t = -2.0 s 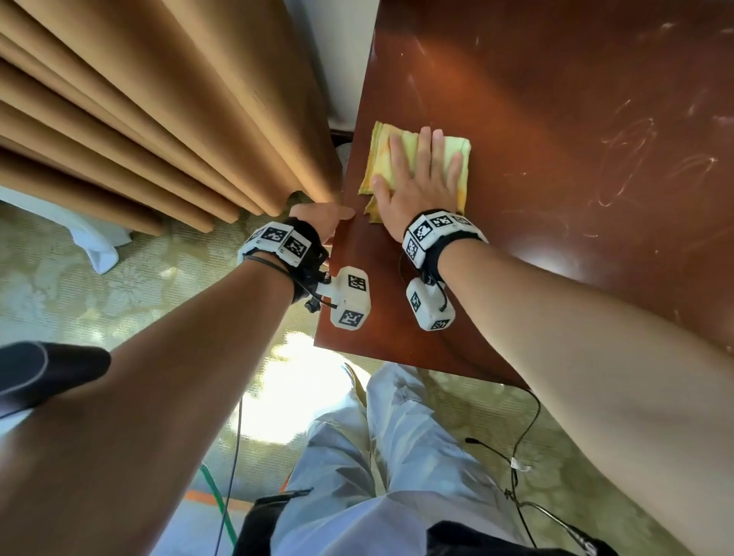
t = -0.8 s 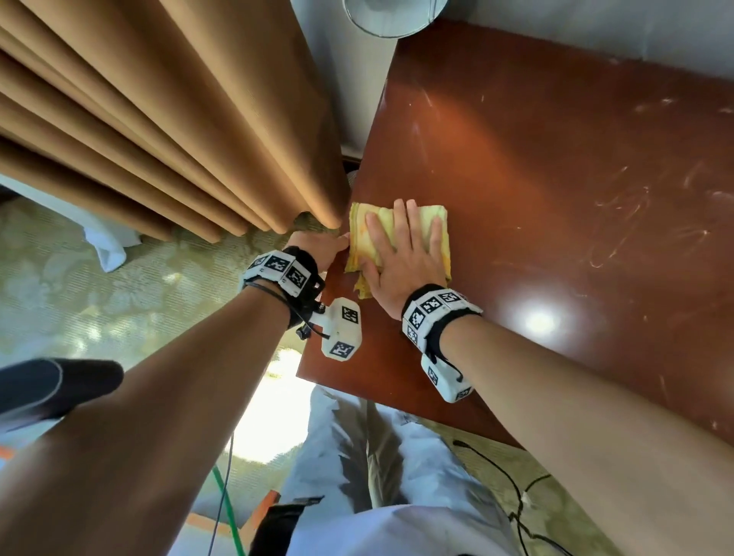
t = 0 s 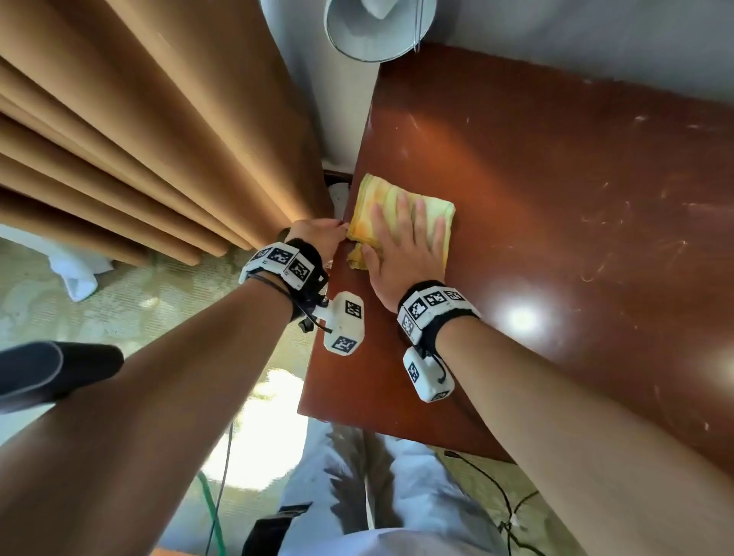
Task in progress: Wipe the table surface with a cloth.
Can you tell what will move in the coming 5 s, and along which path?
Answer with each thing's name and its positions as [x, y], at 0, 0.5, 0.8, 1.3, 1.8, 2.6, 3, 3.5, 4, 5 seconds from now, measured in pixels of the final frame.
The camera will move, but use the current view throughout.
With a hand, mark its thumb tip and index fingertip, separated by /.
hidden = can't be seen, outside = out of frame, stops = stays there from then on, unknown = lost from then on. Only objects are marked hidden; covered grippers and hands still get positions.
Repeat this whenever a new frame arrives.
folded yellow cloth: [401, 226] [405, 166] [403, 180] [415, 135] [407, 126] [428, 112] [429, 138] [457, 85] [450, 125] [550, 91]
left hand: [349, 222]/[344, 221] [353, 209]/[353, 208] [359, 194]/[360, 196] [358, 195]/[360, 194] [359, 196]/[358, 194] [375, 181]/[363, 182] [382, 160]/[376, 162] [386, 158]/[368, 146] [395, 149]/[373, 124] [455, 164]/[429, 117]
right hand: [370, 248]/[380, 207] [372, 185]/[387, 144] [371, 198]/[387, 159] [379, 154]/[398, 116] [373, 142]/[389, 104] [391, 128]/[409, 90] [393, 158]/[409, 120] [417, 97]/[435, 62] [414, 141]/[426, 104] [508, 96]/[534, 68]

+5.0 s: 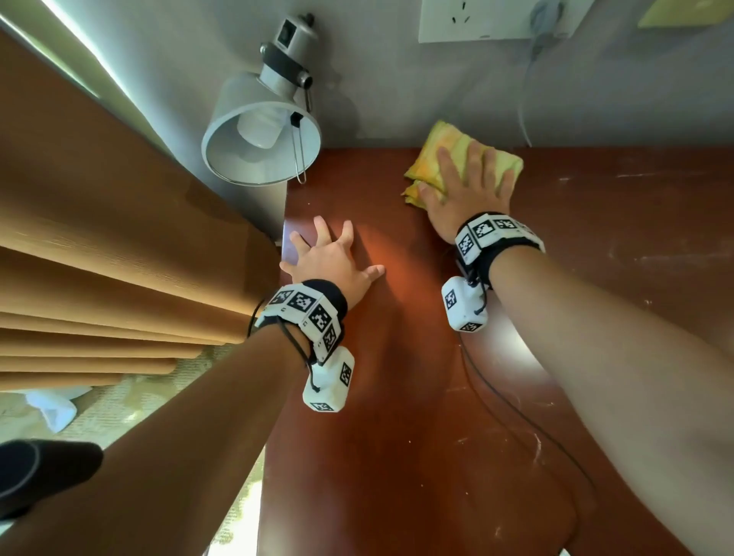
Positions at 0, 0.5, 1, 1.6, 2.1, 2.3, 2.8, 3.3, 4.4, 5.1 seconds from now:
folded yellow cloth: [463, 171] [472, 177] [339, 204] [390, 230] [420, 262] [422, 285] [454, 259] [464, 247] [430, 387] [432, 429]
left hand: [382, 265]/[347, 220] [383, 275]/[350, 222] [301, 296]/[295, 266] [337, 297]/[331, 265] [366, 301]/[338, 262] [364, 302]/[337, 262] [364, 309]/[353, 268] [374, 316]/[363, 271] [370, 412]/[363, 360] [362, 438]/[361, 384]
right hand: [423, 185]/[443, 150] [428, 190]/[452, 155] [302, 230]/[308, 189] [358, 256]/[364, 214] [381, 288]/[395, 244] [386, 310]/[398, 264] [413, 276]/[433, 236] [417, 260]/[442, 224] [384, 406]/[407, 359] [390, 451]/[406, 397]

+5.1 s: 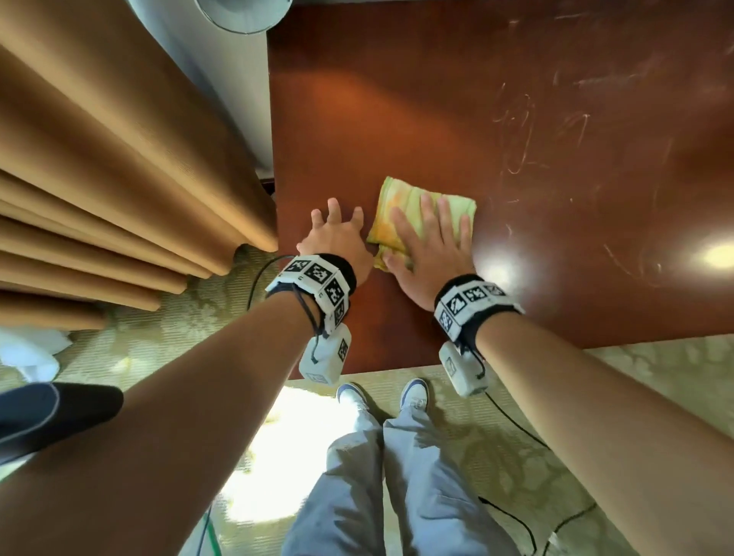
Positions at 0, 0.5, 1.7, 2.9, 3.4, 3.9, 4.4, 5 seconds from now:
folded yellow cloth: [422, 227] [422, 212] [462, 311] [491, 285] [495, 285] [496, 255] [491, 216] [497, 189]
left hand: [363, 245]/[357, 207] [356, 244]/[356, 203] [407, 272]/[385, 233] [427, 285]/[394, 235] [431, 255]/[403, 208] [433, 255]/[409, 206] [433, 255]/[409, 206] [439, 252]/[408, 206]
right hand: [389, 249]/[398, 209] [386, 234]/[397, 193] [432, 333]/[431, 289] [457, 302]/[464, 260] [462, 301]/[471, 258] [460, 269]/[474, 229] [454, 232]/[467, 193] [462, 207]/[471, 169]

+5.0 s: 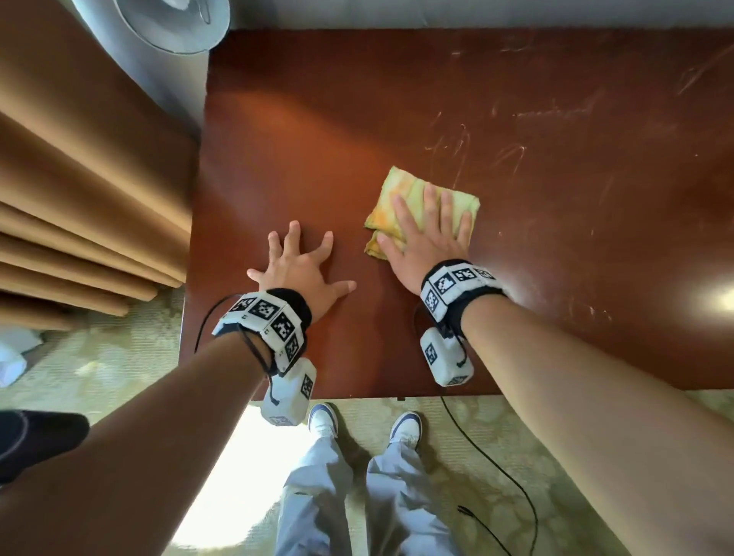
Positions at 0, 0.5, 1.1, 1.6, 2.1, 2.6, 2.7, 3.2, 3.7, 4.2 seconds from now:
folded yellow cloth: [422, 218] [428, 230] [438, 215] [443, 176] [443, 158] [444, 173] [444, 161] [441, 146] [445, 112] [447, 151]
left hand: [355, 279]/[330, 230] [378, 255]/[347, 205] [374, 221]/[346, 192] [388, 215]/[363, 181] [387, 215]/[363, 181] [381, 173]/[362, 141] [378, 166]/[364, 136] stops
right hand: [383, 234]/[399, 196] [389, 248]/[401, 208] [401, 234]/[412, 194] [404, 192]/[419, 156] [404, 172]/[419, 139] [406, 186]/[422, 152] [405, 175]/[421, 143] [402, 161]/[419, 129] [404, 125]/[424, 96] [409, 164]/[425, 133]

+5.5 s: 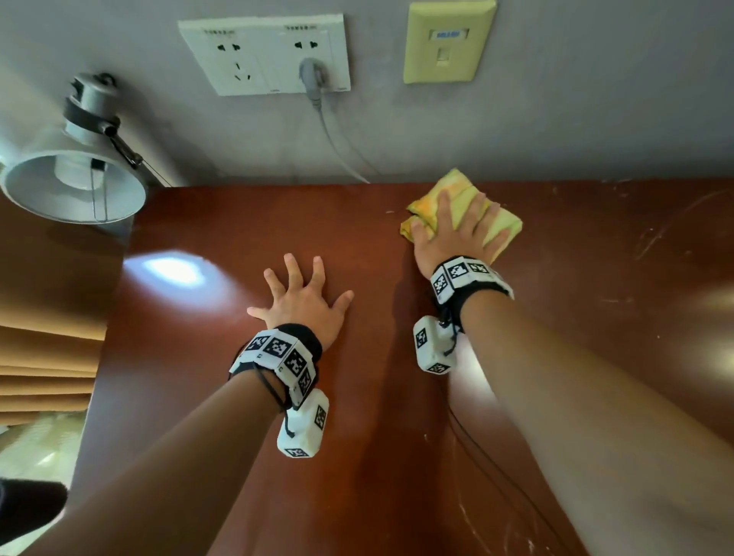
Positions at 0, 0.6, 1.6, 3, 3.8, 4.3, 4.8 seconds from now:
folded yellow cloth: [462, 218] [535, 210] [532, 253] [441, 299] [527, 335] [369, 341] [513, 372]
left hand: [349, 288]/[318, 256] [353, 277]/[318, 254] [349, 296]/[320, 258] [339, 339]/[324, 293] [337, 352]/[325, 309] [310, 368]/[310, 330] [339, 409]/[321, 360]
right hand: [414, 223]/[443, 195] [489, 211]/[518, 187] [484, 254]/[514, 228] [395, 300]/[424, 268] [475, 324]/[516, 303] [323, 356]/[347, 315] [462, 365]/[501, 337]

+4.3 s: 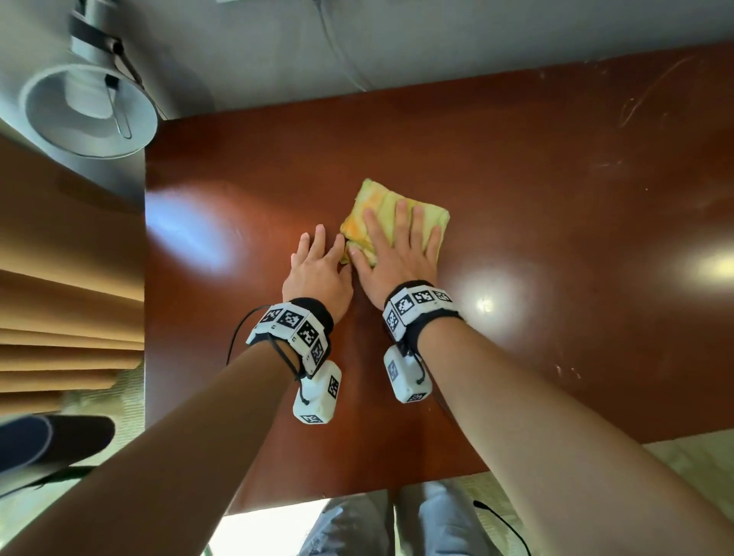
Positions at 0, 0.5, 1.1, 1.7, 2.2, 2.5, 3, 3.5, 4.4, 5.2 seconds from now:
folded yellow cloth: [396, 228] [528, 234] [428, 273] [463, 277] [446, 295] [528, 301] [431, 337] [586, 347] [562, 388] [439, 408]
left hand: [346, 259]/[339, 230] [379, 290]/[354, 254] [362, 323]/[324, 287] [364, 332]/[331, 293] [365, 333]/[331, 292] [393, 343]/[360, 295] [374, 346]/[360, 297] [432, 383]/[417, 330] [421, 373]/[402, 331] [422, 370]/[405, 329]
right hand: [356, 247]/[371, 211] [483, 235]/[513, 209] [388, 292]/[403, 252] [418, 292]/[439, 254] [407, 313]/[423, 273] [484, 310]/[510, 275] [387, 359]/[408, 316] [536, 350]/[568, 318] [513, 395]/[544, 358] [398, 440]/[412, 390]

